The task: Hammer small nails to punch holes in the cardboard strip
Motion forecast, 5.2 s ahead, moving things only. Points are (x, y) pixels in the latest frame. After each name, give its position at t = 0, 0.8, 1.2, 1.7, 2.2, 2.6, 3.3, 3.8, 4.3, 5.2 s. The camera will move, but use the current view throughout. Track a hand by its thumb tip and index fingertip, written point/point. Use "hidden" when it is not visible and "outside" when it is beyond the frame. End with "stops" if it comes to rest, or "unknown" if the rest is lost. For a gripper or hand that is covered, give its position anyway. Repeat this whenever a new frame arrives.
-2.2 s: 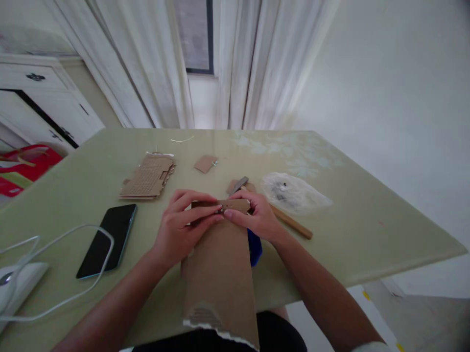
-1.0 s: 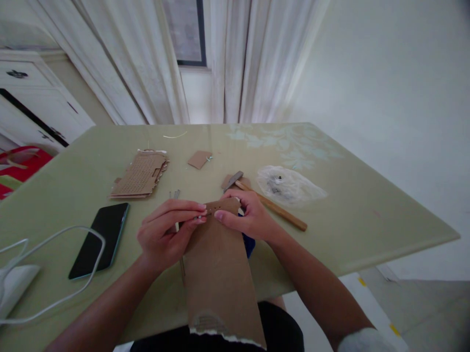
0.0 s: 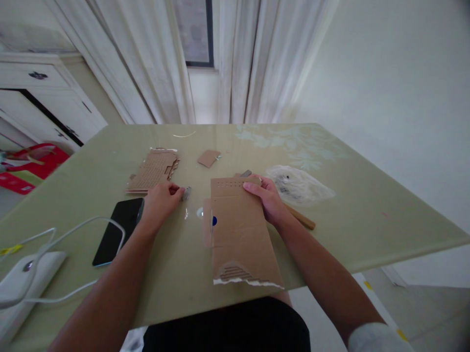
large perforated cardboard strip: (241, 230) (240, 229) (238, 252) (239, 261) (233, 264) (234, 265) (240, 265) (242, 265) (262, 232) (245, 244)
small steel nail: hidden hidden (232, 207) (232, 207) (232, 207) (232, 207) (227, 204) (227, 209) (180, 185) (184, 191)
left hand: (183, 189)/(180, 192) (185, 185)/(184, 187) (225, 217)/(231, 208) (221, 208)/(226, 211) (224, 218)/(227, 215) (220, 207)/(225, 208) (227, 209)/(230, 201) (220, 214)/(225, 215) (180, 184)/(178, 189) (184, 190)/(180, 189)
right hand: (242, 184)/(247, 188) (248, 183)/(244, 186) (241, 203)/(239, 199) (239, 201)/(241, 200) (235, 205)/(243, 206) (235, 202)/(238, 202) (228, 199)/(226, 199) (228, 201)/(228, 204) (246, 180)/(245, 179) (237, 191)/(247, 192)

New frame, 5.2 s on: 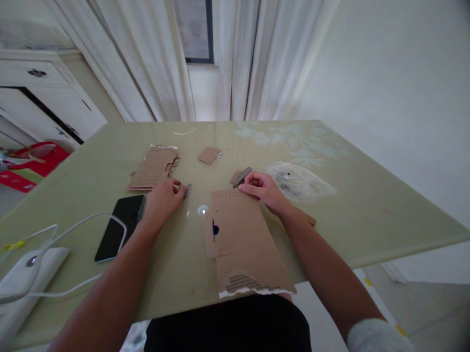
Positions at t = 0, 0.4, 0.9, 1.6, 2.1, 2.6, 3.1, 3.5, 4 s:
large perforated cardboard strip: (246, 240) (246, 244) (249, 251) (256, 250) (256, 253) (252, 241) stops
left hand: (185, 187)/(181, 187) (183, 188)/(181, 189) (183, 188)/(181, 188) (194, 179)/(193, 179) (233, 211)/(237, 209) (228, 203)/(231, 200) (232, 208)/(230, 202) (184, 184)/(178, 187) (179, 191)/(178, 192)
right hand: (237, 187)/(248, 189) (237, 191)/(244, 190) (239, 197)/(243, 196) (242, 194)/(246, 194) (240, 206)/(242, 200) (236, 201)/(239, 194) (234, 199)/(238, 193) stops

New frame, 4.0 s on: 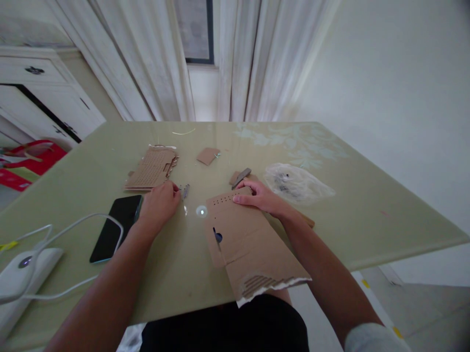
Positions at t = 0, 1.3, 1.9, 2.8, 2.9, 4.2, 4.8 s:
small steel nail: (180, 191) (211, 196) (213, 198) stops
left hand: (177, 192)/(176, 193) (210, 192)/(206, 194) (214, 197)/(211, 199) stops

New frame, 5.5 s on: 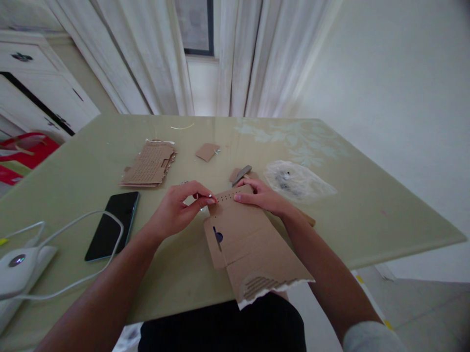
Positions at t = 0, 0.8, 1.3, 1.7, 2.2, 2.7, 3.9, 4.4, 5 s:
wooden-handled hammer: (278, 198) (279, 195) (286, 181) (271, 189) (274, 191) (262, 207) (280, 195) (274, 200) (272, 201)
left hand: (213, 198)/(212, 202) (218, 200)/(216, 202) (219, 200)/(220, 200) (220, 203)/(220, 204) (220, 204)/(219, 205) (225, 213)/(226, 196) (220, 204)/(225, 189) (175, 184)/(174, 183) (177, 186)/(175, 190)
right hand: (232, 198)/(236, 195) (253, 183)/(254, 181) (262, 166)/(261, 181) (245, 174)/(246, 188) (249, 172)/(247, 185) (242, 193)/(246, 205) (258, 162)/(253, 162) (255, 170)/(250, 166) (253, 170)/(249, 166)

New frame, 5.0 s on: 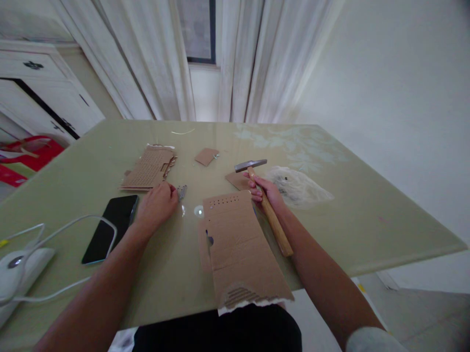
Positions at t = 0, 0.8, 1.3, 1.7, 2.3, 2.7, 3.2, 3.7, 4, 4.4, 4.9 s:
large perforated cardboard strip: (239, 247) (239, 247) (239, 247) (239, 247) (239, 247) (241, 249) (239, 248) (240, 245) (245, 239) (241, 244) (243, 246)
wooden-handled hammer: (269, 206) (267, 208) (267, 207) (267, 208) (266, 207) (270, 204) (288, 232) (282, 242) (286, 242) (284, 242) (273, 246)
small steel nail: (178, 191) (214, 200) (215, 201) (214, 201) (214, 201) (219, 202) stops
left hand: (175, 190)/(174, 194) (211, 197)/(212, 199) (212, 198)/(214, 201) (212, 197)/(214, 201) (211, 198)/(214, 201) (216, 202)/(218, 205) (218, 201)/(222, 203) (219, 202)/(222, 204) (221, 203)/(222, 204) (224, 208)/(224, 202) (228, 213)/(225, 198)
right hand: (250, 176)/(246, 171) (248, 177)/(245, 174) (247, 177)/(245, 175) (247, 177)/(243, 175) (247, 177)/(243, 176) (252, 173)/(248, 173) (244, 193)/(257, 211) (235, 199)/(249, 220) (238, 194)/(251, 217) (239, 198)/(250, 219) (233, 208)/(245, 229)

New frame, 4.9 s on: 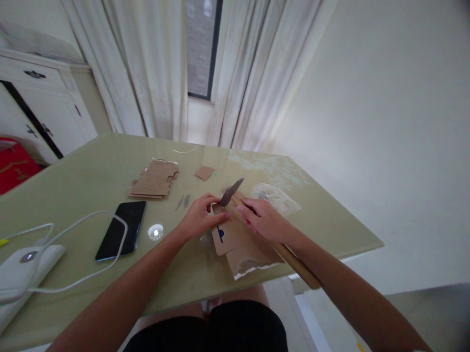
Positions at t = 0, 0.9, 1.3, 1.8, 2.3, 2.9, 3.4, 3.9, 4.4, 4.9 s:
wooden-handled hammer: (266, 231) (258, 214) (255, 216) (254, 214) (253, 215) (253, 214) (253, 215) (254, 214) (270, 217) (281, 224)
small steel nail: hidden hidden (179, 200) (180, 202) (211, 199) (223, 207) (223, 207) (226, 205) stops
left hand: (229, 215)/(225, 205) (191, 196)/(188, 194) (178, 201)/(176, 200) (178, 203)/(175, 205) (209, 195)/(208, 194) (218, 205)/(221, 208) (219, 205)/(222, 207) (224, 206)/(226, 208) (226, 207)/(229, 208) (226, 207)/(230, 208)
right hand: (238, 207)/(247, 221) (244, 188)/(240, 187) (243, 190)/(238, 186) (240, 190)/(235, 191) (239, 190)/(232, 191) (239, 190)/(233, 192) (239, 190)/(233, 192) (240, 189)/(233, 191) (248, 197)/(243, 203) (247, 199)/(256, 212)

